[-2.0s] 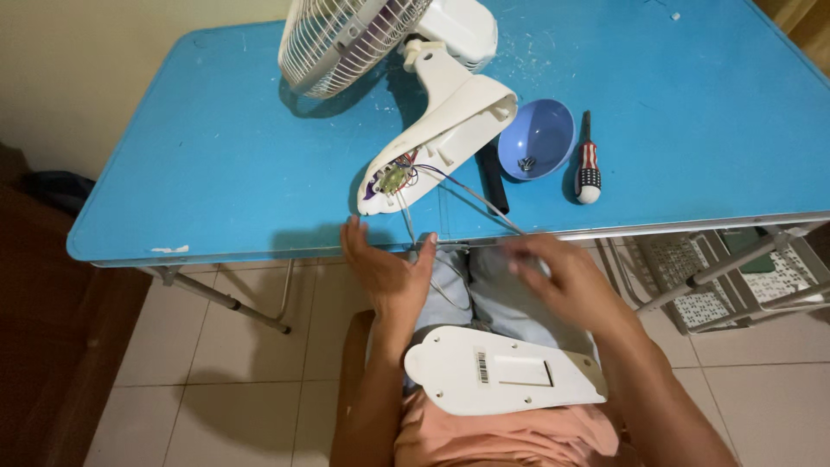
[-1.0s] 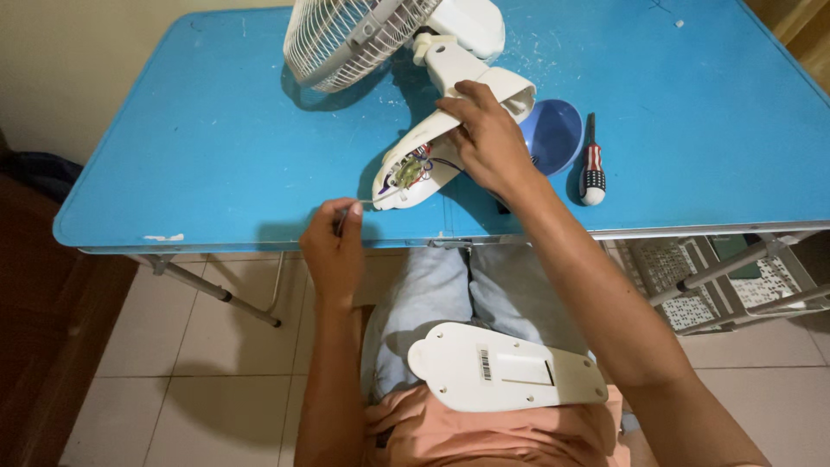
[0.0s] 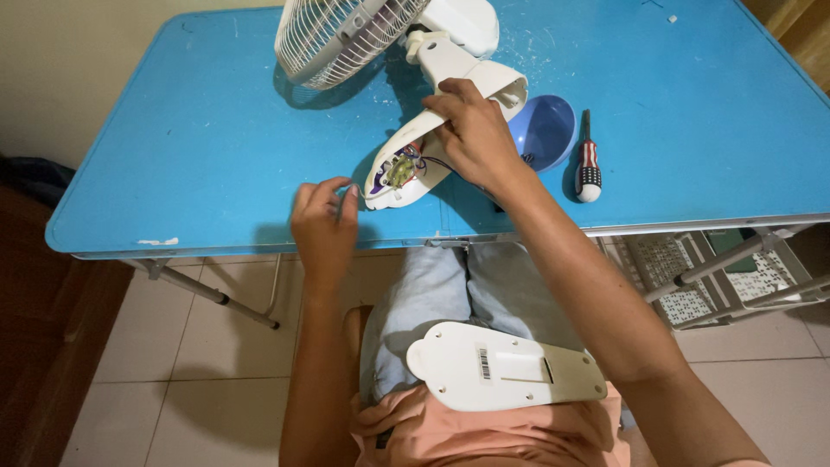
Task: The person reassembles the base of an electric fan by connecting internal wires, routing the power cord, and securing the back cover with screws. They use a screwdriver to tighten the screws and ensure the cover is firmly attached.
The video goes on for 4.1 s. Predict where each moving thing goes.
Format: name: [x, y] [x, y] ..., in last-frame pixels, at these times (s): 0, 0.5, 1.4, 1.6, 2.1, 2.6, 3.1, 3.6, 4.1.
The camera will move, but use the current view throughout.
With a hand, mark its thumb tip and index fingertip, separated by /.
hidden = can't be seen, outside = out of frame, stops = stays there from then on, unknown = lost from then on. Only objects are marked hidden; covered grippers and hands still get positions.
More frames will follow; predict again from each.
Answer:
white electric fan: [429, 70] [430, 70] [435, 64] [438, 64] [435, 62] [426, 63] [420, 66] [417, 86] [414, 93]
grey power cord: hidden hidden [514, 219] [514, 219] [495, 207] [498, 210] [550, 222] [578, 229] [604, 217]
left hand: [352, 190]/[345, 181] [365, 194]/[355, 173] [371, 162]/[371, 140] [367, 160]/[366, 138] [346, 168]/[347, 147] [332, 170]/[339, 152] stops
right hand: [445, 127]/[429, 103] [439, 125]/[426, 100] [452, 99]/[441, 69] [470, 130]/[470, 90] [492, 219]/[494, 191] [501, 221]/[498, 207] [571, 241]/[552, 222] [604, 244]/[583, 225] [646, 232]/[624, 209]

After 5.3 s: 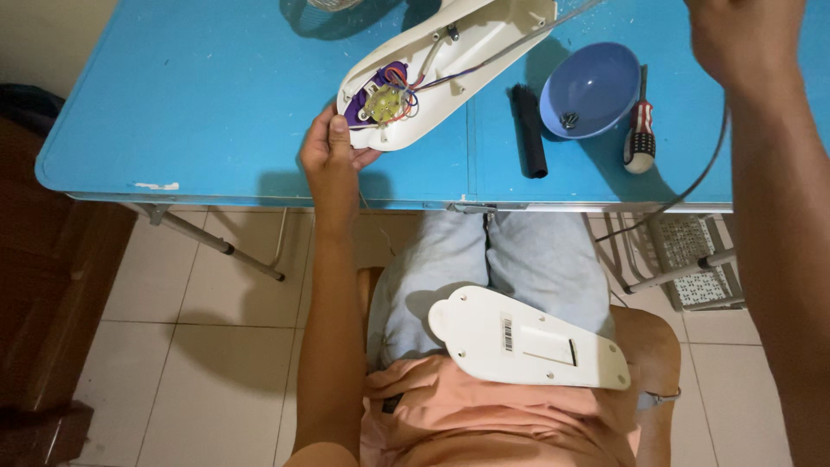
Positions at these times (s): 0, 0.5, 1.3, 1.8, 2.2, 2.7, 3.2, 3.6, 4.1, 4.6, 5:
white electric fan: [444, 26] [439, 24] [438, 21] [450, 16] stops
grey power cord: [711, 162] [656, 100] outside outside [673, 20] [674, 9] [690, 4] [691, 7] [691, 12] [690, 7] [684, 9]
thin pull string: [370, 214] [370, 214] [370, 214] hidden hidden hidden [327, 132] [321, 135] [274, 102] [277, 70] [288, 65]
left hand: [336, 116]/[345, 98] [335, 116]/[345, 99] [335, 116]/[346, 100] [335, 115]/[342, 99] [337, 118]/[344, 101] [335, 121]/[342, 102] [324, 119]/[342, 111] [323, 129]/[315, 107] [264, 92]/[263, 79] [271, 82]/[274, 55] [441, 45]/outside

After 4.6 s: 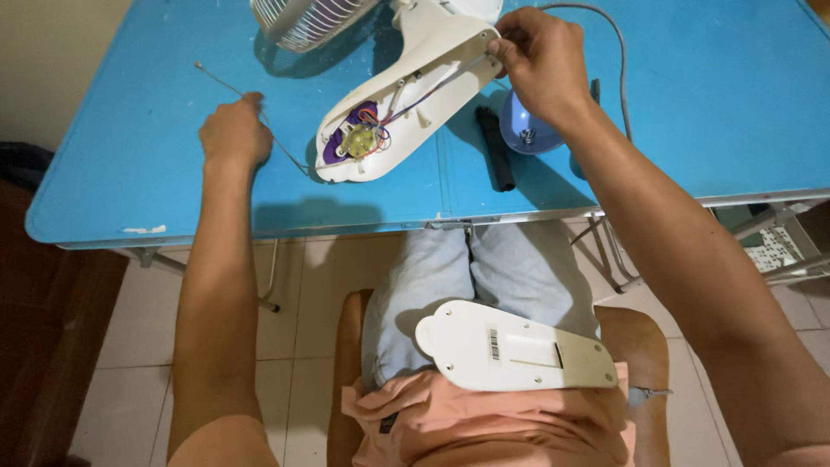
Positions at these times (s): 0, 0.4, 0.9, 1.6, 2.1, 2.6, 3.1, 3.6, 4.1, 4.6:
white electric fan: [416, 49] [417, 51] [416, 46] [420, 35] [422, 28] [426, 22] [426, 21] [423, 23] stops
white base cover plate: [514, 348] [514, 348] [513, 349] [415, 155] [425, 109] [422, 112] [413, 113] [408, 106] [408, 104] [404, 100]
grey power cord: [620, 39] [616, 41] [622, 50] [622, 48] [635, 55] [638, 54] [637, 62] [635, 62] [631, 55] [632, 70]
left hand: [251, 120]/[253, 95] [406, 80]/[392, 25] [513, 347]/[496, 298] [370, 165]/[366, 151] [383, 115]/[380, 104] [386, 113]/[381, 97] [358, 128]/[330, 101] [339, 127]/[328, 110] [360, 136]/[332, 107] [357, 133]/[330, 107]
right hand: [495, 41]/[500, 32] [492, 46]/[496, 35] [490, 42]/[493, 35] [493, 49]/[490, 34] [513, 44]/[497, 29] [486, 65]/[494, 33] [485, 62]/[492, 33] [488, 54]/[499, 24] [490, 49]/[498, 21] [468, 60]/[485, 16]

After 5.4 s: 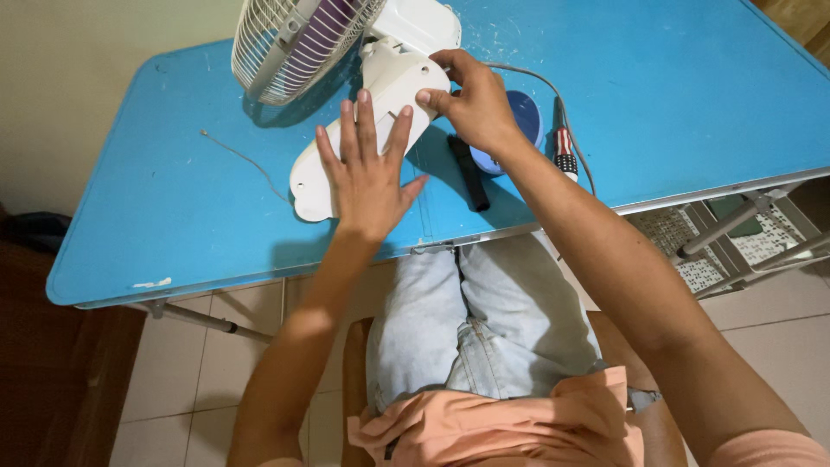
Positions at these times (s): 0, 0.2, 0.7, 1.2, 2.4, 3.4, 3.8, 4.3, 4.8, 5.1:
grey power cord: [559, 93] [559, 93] [579, 134] [573, 83] [560, 143] [534, 150] stops
small blue bowl: [507, 131] [507, 131] [507, 131] [507, 131] [507, 102] stops
small dark screw: hidden hidden hidden hidden hidden [493, 45] [441, 67] [420, 93] stops
left hand: [420, 176]/[401, 107] [404, 153]/[410, 100] [394, 153]/[409, 102] [397, 150]/[416, 101] [398, 150]/[417, 99] [393, 148]/[408, 98] [395, 151]/[407, 98] [393, 156]/[398, 114] stops
right hand: [420, 93]/[432, 58] [423, 91]/[434, 57] [494, 80]/[493, 44] [528, 116]/[514, 102] [519, 84]/[506, 73] [498, 49]/[493, 26] [445, 70]/[444, 60] [428, 97]/[429, 90] [422, 98]/[420, 91] [419, 96]/[422, 90]

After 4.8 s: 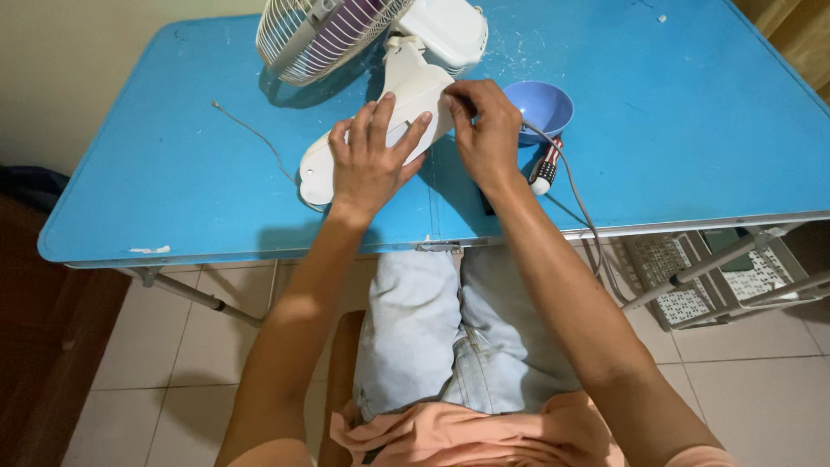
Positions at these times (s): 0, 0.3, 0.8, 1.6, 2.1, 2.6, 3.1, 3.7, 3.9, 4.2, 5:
right hand: [452, 98]/[451, 91] [449, 97]/[453, 90] [442, 91]/[449, 87] [446, 104]/[450, 91] [444, 96]/[453, 93] [444, 103]/[451, 92] [443, 98]/[454, 90] [444, 98]/[452, 91] [452, 98]/[460, 92] [463, 96]/[466, 92] [441, 86]/[442, 80]

